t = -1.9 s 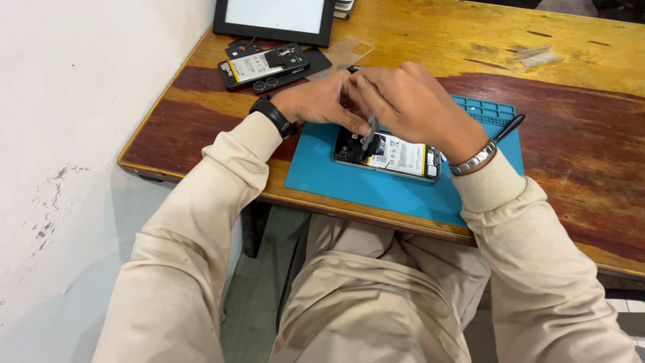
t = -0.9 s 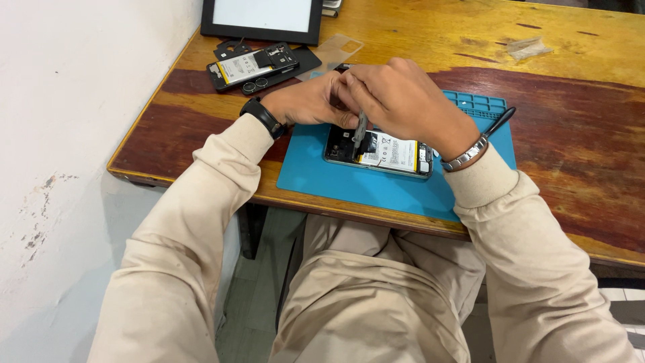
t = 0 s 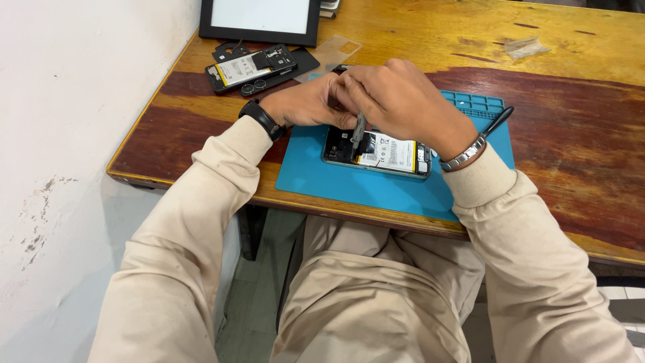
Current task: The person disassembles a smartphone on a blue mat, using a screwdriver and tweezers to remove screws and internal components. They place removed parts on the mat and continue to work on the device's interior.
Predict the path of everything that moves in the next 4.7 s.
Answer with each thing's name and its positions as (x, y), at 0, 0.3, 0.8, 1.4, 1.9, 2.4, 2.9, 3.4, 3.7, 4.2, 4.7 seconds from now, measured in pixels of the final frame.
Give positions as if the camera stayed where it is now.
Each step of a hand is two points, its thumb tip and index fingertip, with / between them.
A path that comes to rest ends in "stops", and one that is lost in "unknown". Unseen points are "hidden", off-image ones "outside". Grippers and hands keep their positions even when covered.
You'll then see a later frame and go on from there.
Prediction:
gray precision screwdriver: (361, 122) (361, 122) (360, 122) (360, 123) (358, 124) (359, 126) (358, 126) (361, 128) (361, 128) (360, 106) (345, 119)
left hand: (356, 128)/(361, 122) (355, 127)/(360, 119) (355, 128)/(359, 121) (354, 126)/(360, 110) (349, 133)/(350, 119) (348, 132)/(364, 104) (352, 132)/(367, 101) (355, 134)/(363, 106) (352, 134)/(367, 100) (318, 58)/(321, 99) (304, 36)/(319, 88)
right hand: (346, 82)/(352, 97) (345, 83)/(353, 98) (345, 83)/(353, 99) (344, 80)/(351, 97) (347, 91)/(343, 88) (347, 92)/(340, 84) (345, 92)/(342, 88) (346, 92)/(342, 89) (346, 92)/(342, 89) (354, 69)/(349, 68) (333, 88)/(330, 91)

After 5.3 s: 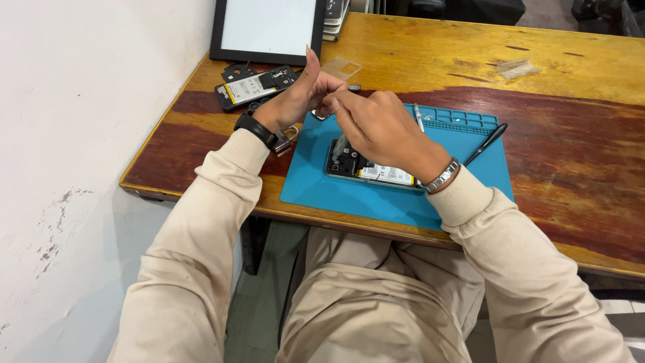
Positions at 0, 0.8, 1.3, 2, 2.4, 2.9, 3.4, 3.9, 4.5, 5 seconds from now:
gray precision screwdriver: (344, 134) (342, 134) (337, 136) (348, 131) (337, 143) stops
left hand: (305, 53)/(318, 104) (311, 54)/(337, 115) (306, 53)/(345, 114) (280, 66)/(340, 103) (284, 75)/(321, 124) (308, 89)/(329, 119) (316, 86)/(326, 118) (314, 93)/(332, 127) (310, 91)/(332, 119) (314, 87)/(333, 131)
right hand: (335, 107)/(330, 108) (336, 99)/(337, 104) (327, 108)/(319, 92) (340, 108)/(335, 109) (320, 112)/(320, 103) (321, 112)/(332, 108) (323, 114)/(338, 112) (327, 116)/(333, 108) (324, 115)/(325, 91) (324, 112)/(329, 98)

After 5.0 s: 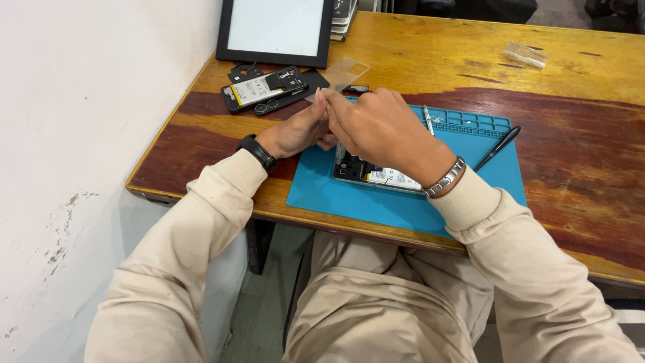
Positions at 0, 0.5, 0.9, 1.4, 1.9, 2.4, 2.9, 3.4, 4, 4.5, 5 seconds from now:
gray precision screwdriver: (341, 147) (341, 147) (341, 147) (341, 146) (356, 114) stops
left hand: (318, 88)/(338, 133) (316, 91)/(339, 130) (315, 92)/(335, 133) (316, 90)/(335, 131) (317, 76)/(357, 118) stops
right hand: (328, 115)/(333, 100) (329, 116)/(334, 100) (328, 114)/(330, 100) (327, 110)/(334, 103) (354, 72)/(350, 64) (351, 76)/(351, 72) (351, 77)/(356, 78) stops

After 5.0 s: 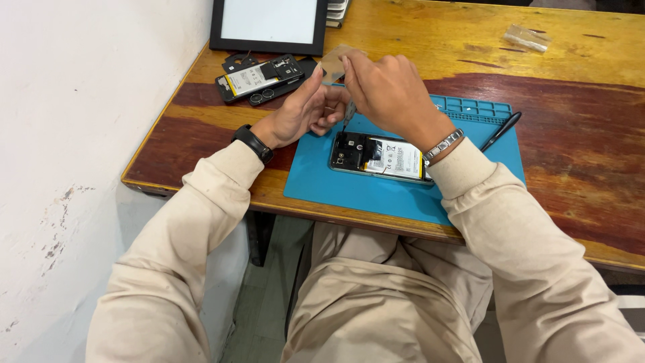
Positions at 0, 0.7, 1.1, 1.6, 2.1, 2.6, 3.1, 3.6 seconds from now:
left hand: (314, 67)/(351, 110) (313, 66)/(351, 111) (311, 67)/(351, 112) (308, 66)/(349, 113) (320, 65)/(325, 111) (326, 78)/(323, 102) (334, 92)/(330, 113) (331, 86)/(344, 84)
right hand: (344, 65)/(351, 68) (340, 68)/(351, 74) (339, 67)/(350, 73) (338, 68)/(348, 71) (325, 77)/(333, 76) (333, 71)/(340, 67) (332, 75)/(343, 74) (337, 73)/(343, 69)

